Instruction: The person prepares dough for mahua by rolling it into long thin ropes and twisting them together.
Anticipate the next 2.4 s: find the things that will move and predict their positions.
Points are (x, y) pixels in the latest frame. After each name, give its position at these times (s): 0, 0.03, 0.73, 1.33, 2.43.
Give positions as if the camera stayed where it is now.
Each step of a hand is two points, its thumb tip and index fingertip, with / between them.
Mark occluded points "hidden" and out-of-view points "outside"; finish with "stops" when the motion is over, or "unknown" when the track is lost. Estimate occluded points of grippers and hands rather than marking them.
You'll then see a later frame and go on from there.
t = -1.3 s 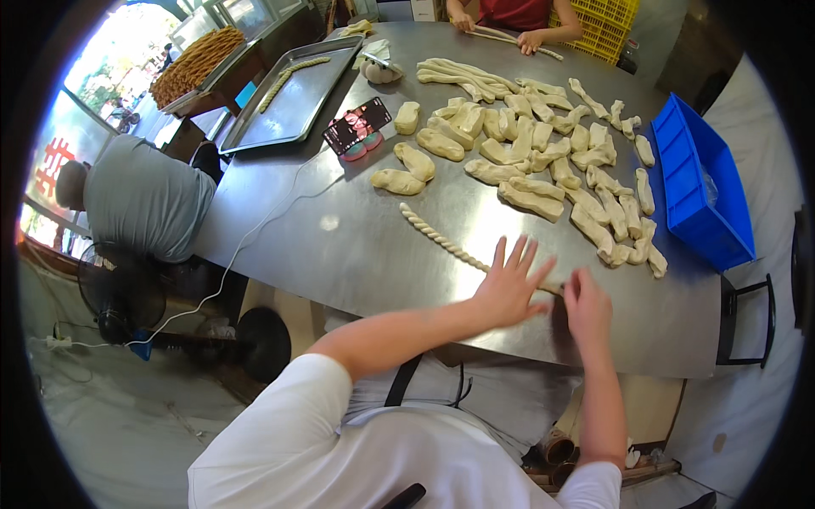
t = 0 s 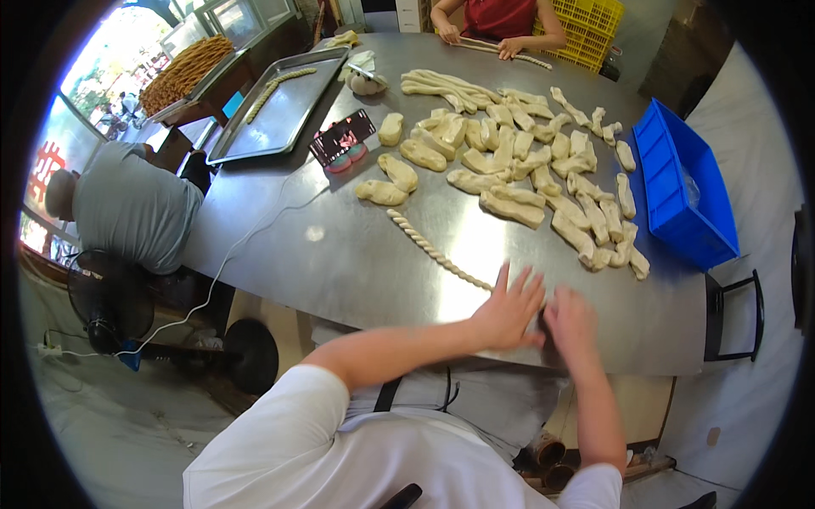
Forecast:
twisted dough rope: (460, 272) (462, 266) (465, 259) (465, 267) (481, 251)
left hand: (537, 345)/(541, 289) (543, 328)/(544, 273) (551, 323)/(554, 271) (543, 347)/(552, 295) (561, 337)/(571, 284)
right hand: (549, 314)/(554, 303) (551, 305)/(555, 294) (557, 294)/(561, 288) (557, 310)/(560, 305) (567, 304)/(569, 294)

